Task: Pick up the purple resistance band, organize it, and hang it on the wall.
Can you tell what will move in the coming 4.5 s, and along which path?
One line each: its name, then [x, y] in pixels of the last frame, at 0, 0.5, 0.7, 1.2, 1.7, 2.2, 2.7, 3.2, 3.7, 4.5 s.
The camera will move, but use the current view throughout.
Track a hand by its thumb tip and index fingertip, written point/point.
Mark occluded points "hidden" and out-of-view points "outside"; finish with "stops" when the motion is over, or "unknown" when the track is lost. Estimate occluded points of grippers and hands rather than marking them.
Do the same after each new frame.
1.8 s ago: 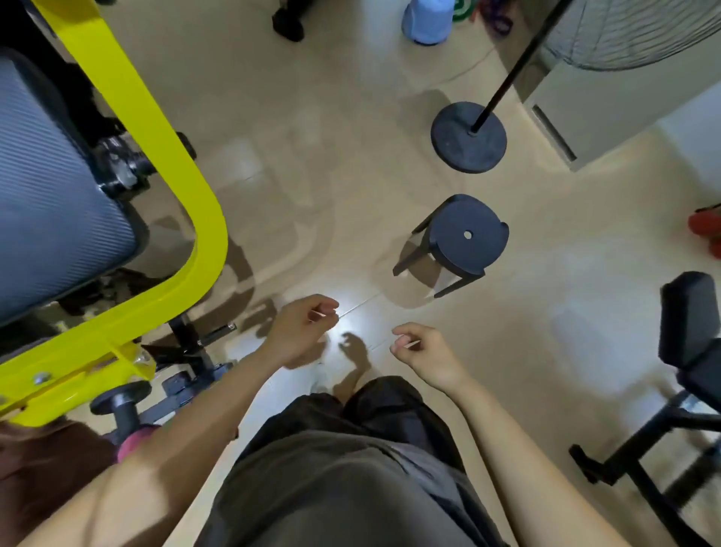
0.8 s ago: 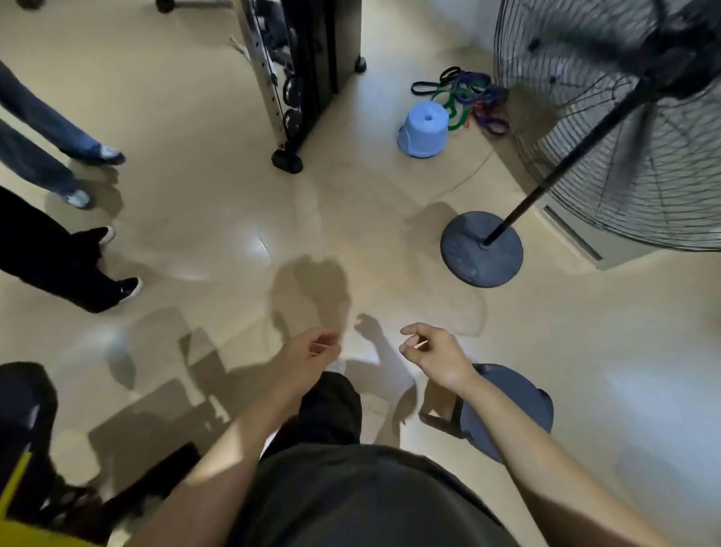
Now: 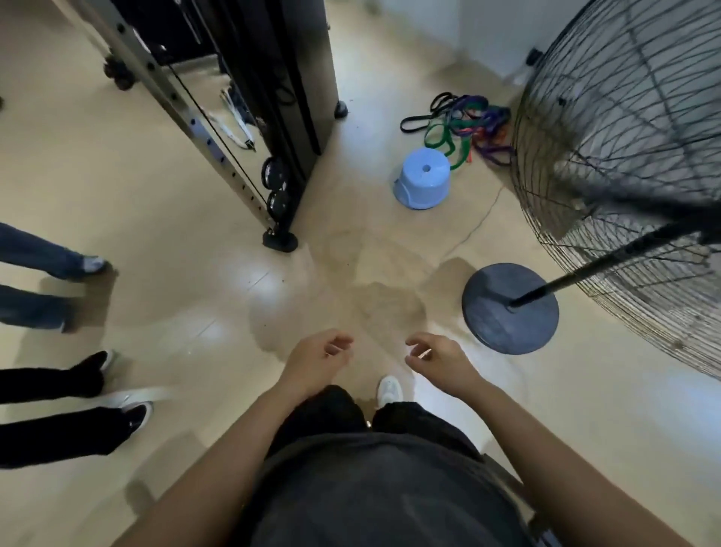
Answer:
purple resistance band: [487, 124] [487, 124] [487, 124] [487, 124] [487, 124] [487, 124] [487, 124] [487, 124] [474, 116] [529, 10]
left hand: [348, 352]/[352, 343] [325, 213]/[330, 210] [318, 164]/[324, 164] [369, 66]/[373, 65] outside outside [485, 29]/[486, 29] [451, 118]/[456, 117] [465, 92]/[466, 92] [495, 8]/[496, 9]
right hand: [407, 360]/[406, 347] [376, 221]/[377, 216] [369, 172]/[371, 168] [412, 83]/[415, 82] [465, 14]/[467, 18] outside [502, 47]/[503, 49] [475, 131]/[470, 131] [484, 104]/[485, 103] [531, 19]/[539, 11]

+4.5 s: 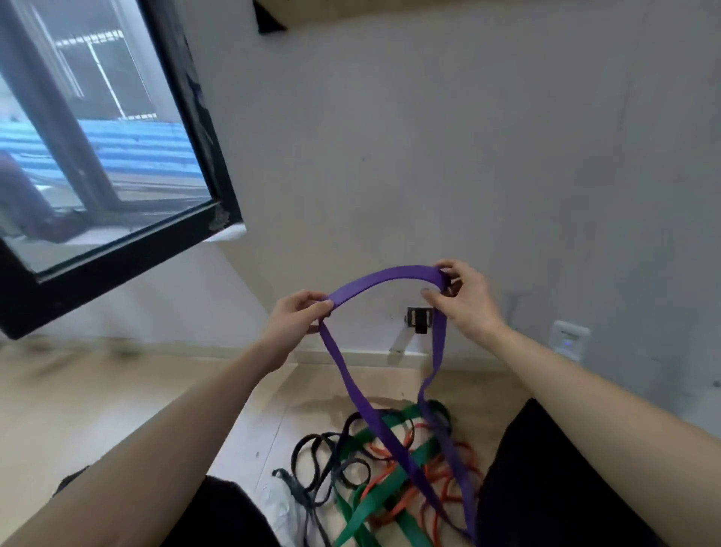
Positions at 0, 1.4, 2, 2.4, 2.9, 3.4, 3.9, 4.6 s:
purple resistance band: [389, 274] [398, 330] [417, 299] [432, 300] [397, 304] [398, 323] [393, 321] [376, 224]
left hand: [330, 304]/[332, 303] [368, 303]/[377, 297] [428, 312]/[423, 297] [439, 309]/[443, 307] [406, 285]/[405, 283] [395, 259]/[395, 256] [388, 278]/[385, 267] [353, 249]/[354, 244]
right hand: [425, 291]/[432, 272] [388, 245]/[395, 253] [428, 159]/[424, 162] [498, 132]/[488, 138] [532, 219]/[527, 217] [409, 279]/[408, 260] [386, 227]/[385, 220] [413, 255]/[414, 251]

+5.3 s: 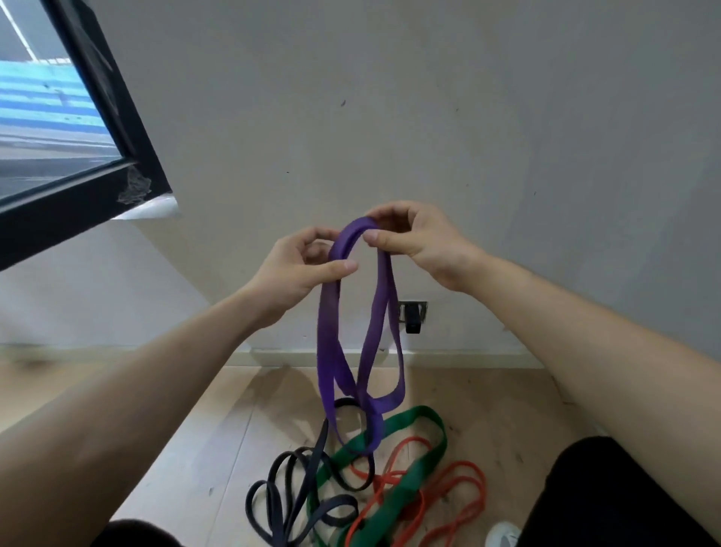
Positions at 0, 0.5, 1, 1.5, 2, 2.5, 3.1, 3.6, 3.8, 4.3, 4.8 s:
purple resistance band: [332, 299] [352, 300] [346, 301] [355, 295] [368, 292] [364, 300] [392, 232] [417, 291] [419, 291] [371, 260] [384, 253]
left hand: [354, 265]/[349, 243] [364, 280]/[358, 260] [376, 259]/[371, 232] [368, 317]/[366, 301] [377, 273]/[382, 257] [386, 283]/[381, 274] [368, 249]/[363, 227] [386, 270]/[383, 238] [375, 286]/[374, 263] [379, 281]/[366, 245] [343, 322]/[346, 307]
right hand: [364, 239]/[363, 222] [416, 213]/[418, 201] [379, 269]/[373, 248] [411, 201]/[409, 187] [401, 272]/[397, 251] [394, 221]/[394, 208] [437, 262]/[433, 255] [395, 249]/[390, 233] [400, 229]/[396, 212] [375, 272]/[370, 244] [404, 231]/[404, 226]

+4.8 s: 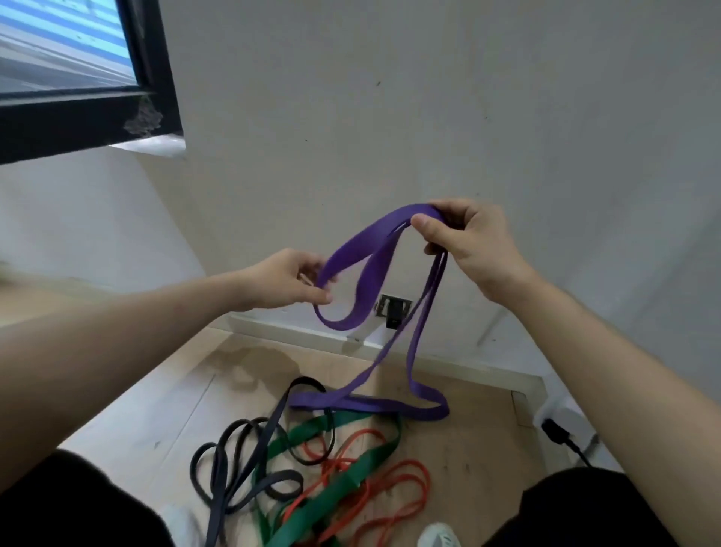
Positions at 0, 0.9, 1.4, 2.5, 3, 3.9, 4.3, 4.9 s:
purple resistance band: [389, 237] [413, 253] [440, 302] [399, 268] [373, 265] [399, 286] [393, 281] [395, 259]
left hand: [333, 298]/[338, 284] [315, 222]/[324, 236] [318, 247]/[321, 242] [353, 215]/[349, 216] [380, 280]/[376, 265] [390, 267]/[381, 254] [385, 238]/[379, 237] [362, 239]/[369, 228]
right hand: [415, 219]/[416, 214] [433, 257]/[430, 253] [418, 254]/[422, 242] [395, 305]/[397, 286] [376, 279]/[378, 253] [386, 254]/[394, 216] [377, 318]/[373, 301] [422, 204]/[418, 173]

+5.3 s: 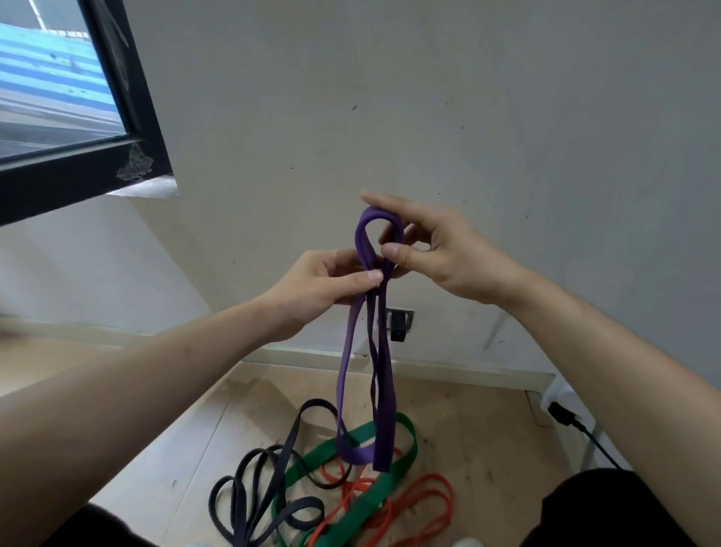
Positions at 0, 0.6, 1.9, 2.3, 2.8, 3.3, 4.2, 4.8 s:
purple resistance band: [377, 316] [369, 289] [366, 294] [393, 246] [369, 232] [357, 289] [372, 286] [377, 250]
left hand: [376, 276]/[386, 264] [386, 315]/[384, 291] [385, 333]/[376, 311] [392, 327]/[384, 305] [359, 253]/[356, 249] [367, 270]/[379, 257] [371, 298]/[370, 286] [388, 259]/[382, 244]
right hand: [385, 247]/[365, 195] [415, 196]/[417, 177] [381, 278]/[374, 257] [443, 177]/[440, 165] [432, 313]/[422, 297] [377, 286]/[372, 253] [396, 287]/[394, 260] [396, 300]/[392, 272]

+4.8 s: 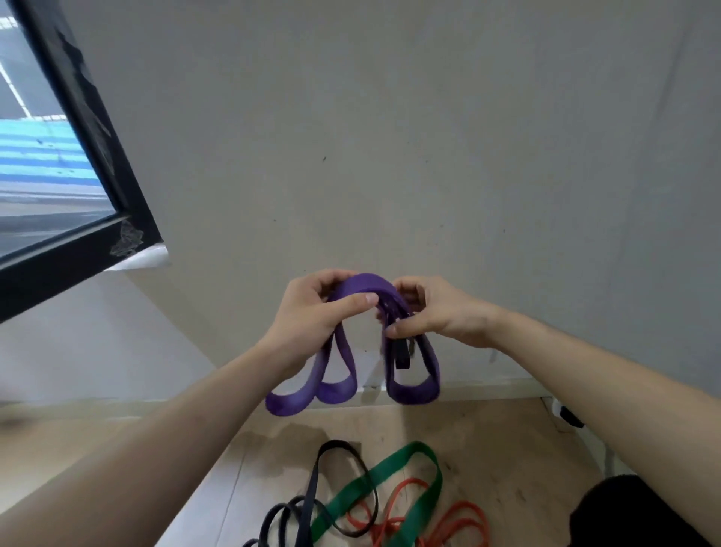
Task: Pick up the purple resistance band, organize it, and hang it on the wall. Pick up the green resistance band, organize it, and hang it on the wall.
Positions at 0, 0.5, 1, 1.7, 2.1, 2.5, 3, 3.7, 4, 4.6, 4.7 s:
purple resistance band: [363, 291] [391, 112] outside outside outside outside outside hidden hidden hidden hidden
green resistance band: [389, 479] [389, 479] [389, 479] [389, 479] [389, 479] [389, 479] [389, 479] [389, 479] [353, 495] outside outside
left hand: [374, 299]/[367, 285] [362, 117]/[348, 101] outside outside outside [439, 31]/outside [364, 362]/[371, 347] outside outside [322, 467]/[326, 448] [319, 430]/[323, 416]
right hand: [389, 335]/[381, 308] [415, 158]/[430, 133] outside outside outside [472, 23]/outside [417, 369]/[410, 352] outside/[383, 537] outside [403, 477]/[418, 477] [400, 443]/[419, 448]

